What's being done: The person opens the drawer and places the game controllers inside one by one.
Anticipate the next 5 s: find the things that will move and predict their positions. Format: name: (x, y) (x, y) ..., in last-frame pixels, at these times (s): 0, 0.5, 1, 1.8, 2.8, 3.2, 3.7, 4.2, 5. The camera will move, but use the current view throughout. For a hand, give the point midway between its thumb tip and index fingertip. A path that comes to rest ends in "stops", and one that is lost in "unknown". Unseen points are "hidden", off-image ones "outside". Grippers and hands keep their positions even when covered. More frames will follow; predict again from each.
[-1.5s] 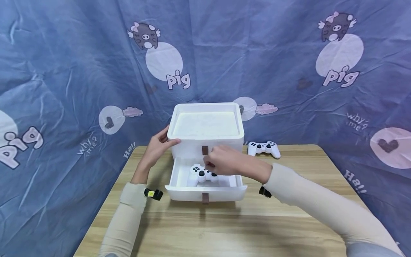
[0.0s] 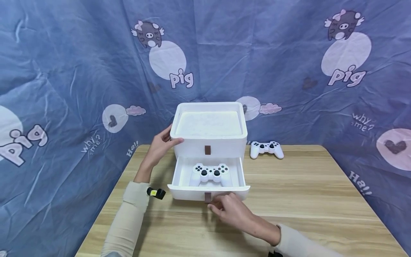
white plastic drawer with brown tab: (208, 190) (208, 190) (209, 189) (208, 170) (208, 163) stops
right hand: (212, 209) (211, 202) (211, 201) (211, 177) (212, 166) (218, 178) (214, 179) (210, 178) (209, 187)

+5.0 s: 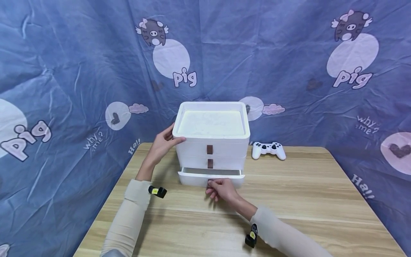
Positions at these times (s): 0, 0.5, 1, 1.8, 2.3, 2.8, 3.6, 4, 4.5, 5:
white plastic drawer with brown tab: (211, 178) (210, 185) (210, 193) stops
right hand: (211, 187) (209, 199) (209, 211) (211, 214) (231, 193) (254, 163) (265, 145) (268, 144) (270, 147) (271, 152)

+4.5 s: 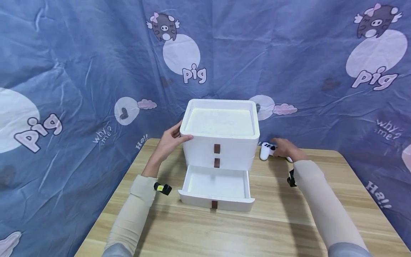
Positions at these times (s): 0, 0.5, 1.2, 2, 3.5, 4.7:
white game controller: (276, 151) (276, 154) (277, 155) (282, 153) (278, 160) (246, 167)
right hand: (280, 149) (281, 153) (282, 155) (285, 153) (277, 161) (246, 171)

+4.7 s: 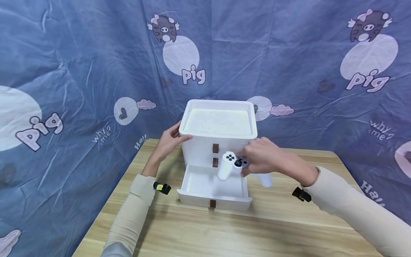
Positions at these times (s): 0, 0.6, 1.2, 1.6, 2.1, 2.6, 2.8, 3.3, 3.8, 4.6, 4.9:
white game controller: (245, 166) (227, 169) (222, 175) (221, 179) stops
right hand: (244, 170) (230, 176) (224, 181) (222, 184) (222, 185) (222, 185) (223, 185) (224, 185) (218, 202) (219, 215) (217, 217)

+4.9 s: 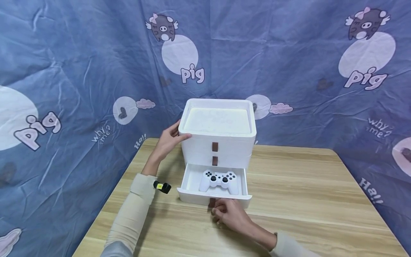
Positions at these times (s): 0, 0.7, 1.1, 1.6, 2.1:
white plastic drawer with brown tab: (214, 193) (214, 193) (214, 191) (215, 180) (215, 171)
right hand: (216, 215) (211, 209) (211, 205) (214, 189) (216, 178)

